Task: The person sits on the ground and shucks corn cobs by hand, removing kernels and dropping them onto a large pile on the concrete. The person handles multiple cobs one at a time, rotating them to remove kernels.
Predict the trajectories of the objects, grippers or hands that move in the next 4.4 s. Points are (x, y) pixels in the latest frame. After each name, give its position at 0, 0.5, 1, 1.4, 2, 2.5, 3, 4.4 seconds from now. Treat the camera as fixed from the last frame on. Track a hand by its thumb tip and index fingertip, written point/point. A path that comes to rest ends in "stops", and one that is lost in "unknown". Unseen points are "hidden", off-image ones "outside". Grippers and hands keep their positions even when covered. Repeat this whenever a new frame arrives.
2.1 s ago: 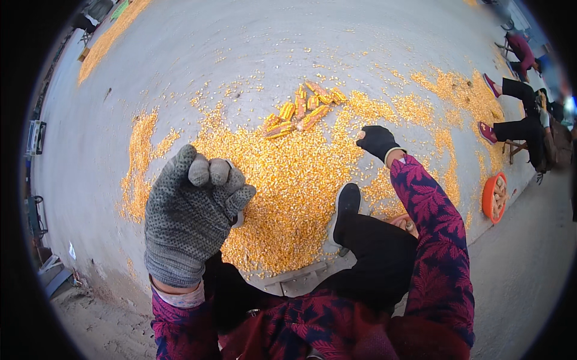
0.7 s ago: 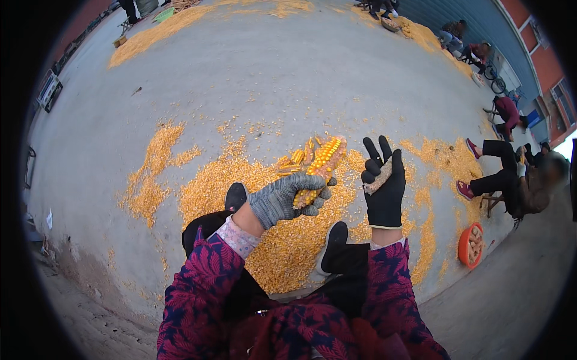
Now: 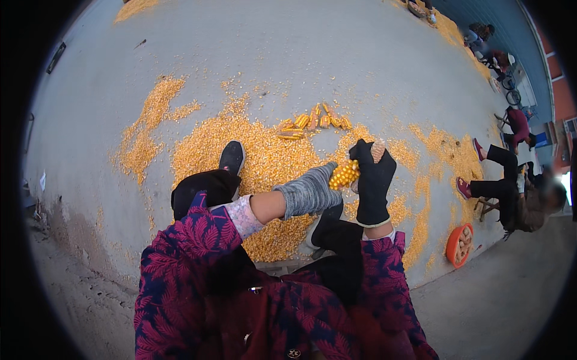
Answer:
pale bare corn cob: (377, 153) (377, 176) (374, 163) (358, 152) (379, 158) (358, 144) (359, 163) (366, 159)
long corn ear with pinkish core: (338, 178) (335, 173) (334, 177) (331, 173) (337, 185) (327, 171) (322, 196) (325, 186)
left hand: (334, 190)/(335, 168) (343, 187)/(343, 180) (338, 192)/(338, 196) (338, 191)/(336, 183) (340, 195)/(347, 205) (335, 187)/(319, 171) (335, 198)/(334, 206) (331, 163)/(340, 184)
right hand: (357, 143)/(355, 150) (388, 146)/(366, 131) (374, 143)/(358, 140) (348, 144)/(348, 142) (364, 146)/(356, 144) (345, 137)/(341, 137) (338, 157)/(337, 159) (354, 147)/(346, 144)

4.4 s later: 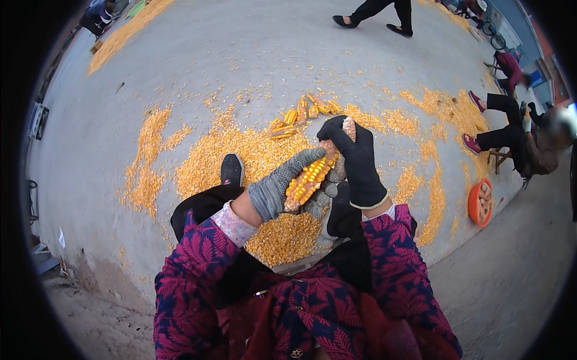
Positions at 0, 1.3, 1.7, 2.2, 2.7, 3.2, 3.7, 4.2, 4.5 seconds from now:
pale bare corn cob: (347, 139) (342, 136) (346, 145) (357, 148) (360, 145) (362, 143) (317, 163) (326, 145) (307, 145)
long corn ear with pinkish core: (311, 177) (321, 169) (317, 171) (313, 161) (315, 159) (320, 161) (299, 121) (283, 123) (284, 134)
left hand: (312, 153)/(329, 171) (321, 195)/(316, 177) (323, 179)/(331, 186) (319, 168)/(331, 178) (322, 166)/(336, 177) (326, 176)/(334, 178) (315, 136)/(305, 126) (259, 93)/(260, 98) (267, 100)/(270, 113)
right hand: (331, 131)/(324, 130) (325, 123)/(325, 138) (333, 126)/(327, 131) (359, 118)/(340, 115) (347, 124)/(338, 120) (355, 121)/(346, 121) (305, 147)/(301, 139) (304, 138)/(319, 110) (291, 130)/(296, 126)

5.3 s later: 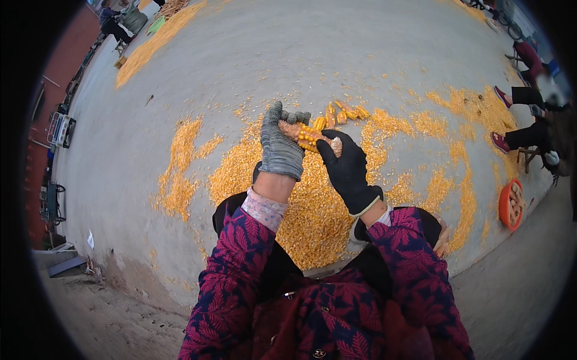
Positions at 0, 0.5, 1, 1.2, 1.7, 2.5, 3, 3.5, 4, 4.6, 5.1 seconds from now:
pale bare corn cob: (336, 148) (340, 157) (353, 161) (336, 158) (346, 163) (348, 150) (336, 162) (354, 156) (335, 157) (327, 169) (342, 157)
long corn ear with pinkish core: (307, 136) (311, 136) (318, 147) (313, 136) (318, 139) (326, 144) (332, 148) (338, 152) (315, 140) (319, 152) (312, 147)
left hand: (277, 102)/(281, 116) (285, 100)/(287, 108) (293, 105)/(294, 125) (291, 104)/(297, 116) (339, 135)/(339, 136) (307, 119)/(312, 122) (322, 126)/(328, 131) (329, 126)/(339, 125) (298, 110)/(306, 119) (289, 103)/(297, 124) (286, 102)/(291, 125)
right hand: (320, 141)/(330, 135) (329, 134)/(326, 130) (344, 121)/(327, 137) (323, 139)/(328, 128) (340, 120)/(333, 132) (342, 117)/(335, 125) (334, 125)/(333, 139) (350, 120)/(345, 131) (323, 132)/(327, 132) (332, 133)/(326, 142) (346, 118)/(329, 128)

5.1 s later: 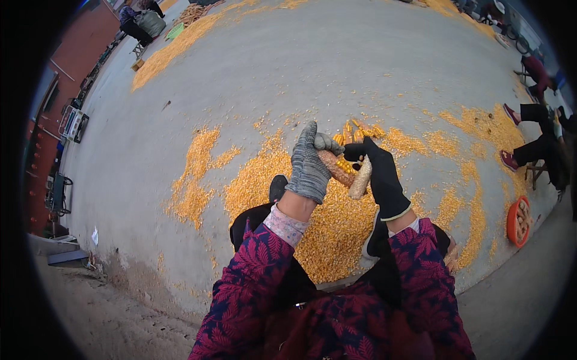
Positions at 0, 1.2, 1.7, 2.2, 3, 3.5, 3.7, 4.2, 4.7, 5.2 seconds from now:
pale bare corn cob: (362, 176) (342, 184) (358, 176) (368, 169) (359, 192) (346, 186) (360, 195) (355, 166) (364, 183) (351, 197)
long corn ear with pinkish core: (334, 166) (334, 168) (336, 168) (336, 169) (331, 168) (328, 168) (346, 191) (318, 159) (337, 171) (340, 189)
left hand: (311, 121)/(315, 145) (320, 129)/(324, 155) (309, 126)/(313, 154) (304, 125)/(305, 160) (335, 141)/(339, 181) (301, 126)/(307, 162) (329, 146)/(320, 190) (287, 122)/(295, 150) (301, 125)/(300, 172) (333, 139)/(328, 177)
right hand: (368, 139)/(350, 148) (346, 145)/(336, 153) (359, 137)/(346, 147) (369, 132)/(356, 140) (347, 148)/(344, 167) (338, 150)/(336, 161) (344, 154)/(339, 170) (343, 156)/(346, 158) (369, 141)/(353, 159) (346, 147)/(340, 166)

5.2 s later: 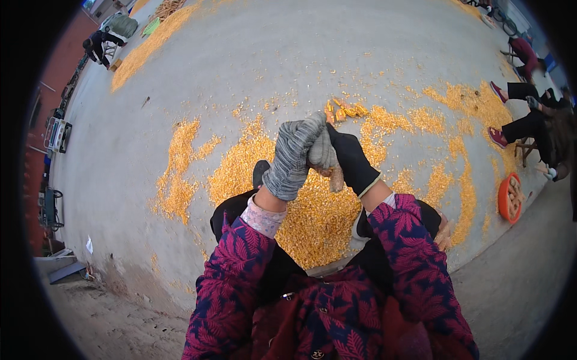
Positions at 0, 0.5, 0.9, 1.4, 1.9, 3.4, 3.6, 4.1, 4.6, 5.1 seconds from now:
pale bare corn cob: (336, 176) (329, 178) (347, 164) (355, 155) (360, 173) hidden hidden hidden hidden (410, 168)
long corn ear with pinkish core: (325, 169) (321, 166) (318, 163) (316, 155) (296, 141) (440, 249) (440, 249) (440, 249) (440, 249) hidden
left hand: (311, 116)/(308, 156) (321, 126)/(316, 160) (294, 110)/(293, 148) (279, 102)/(279, 142) (244, 111)/(254, 120) (288, 123)/(299, 119) (291, 123)/(304, 120) (290, 124)/(305, 121) (290, 122)/(302, 120) (257, 122)/(272, 114)
right hand: (328, 125)/(322, 145) (321, 128)/(315, 140) (339, 119)/(322, 138) (359, 110)/(339, 128) (333, 143)/(328, 149) (447, 237)/(448, 238) (451, 233)/(453, 234) (449, 231)/(449, 232) (453, 231)/(453, 233) (407, 147)/(400, 149)

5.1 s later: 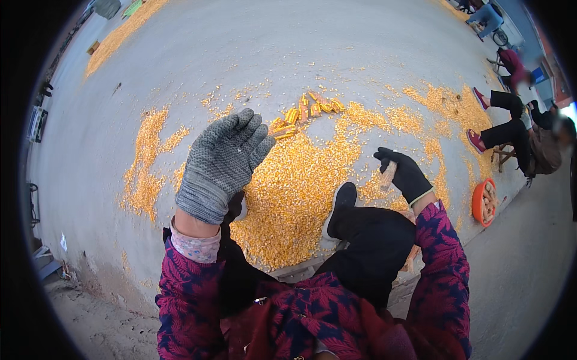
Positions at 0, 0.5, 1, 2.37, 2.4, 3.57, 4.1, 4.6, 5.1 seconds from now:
pale bare corn cob: (389, 175) (284, 136) (307, 148) (341, 138) (344, 137) (322, 137) (322, 154) (298, 152) (308, 171)
partly shelled yellow corn ear: (284, 132) (279, 137) (286, 138) (314, 158) (313, 159) (306, 156) (287, 127) (278, 145) (287, 159)
left hand: (223, 123)/(241, 115) (205, 128)/(220, 139) (249, 131)/(255, 123) (322, 164)/(322, 160) (318, 161)/(326, 164) (322, 178)/(302, 144) (285, 119)/(292, 110) (247, 97)/(258, 119) (262, 96)/(270, 133)
right hand: (387, 152)/(379, 154) (287, 138)/(287, 131) (291, 141)/(299, 150) (351, 98)/(330, 117) (357, 96)/(333, 113) (306, 130)/(305, 128) (313, 125)/(309, 109) (275, 151)/(289, 125) (300, 125)/(283, 135)

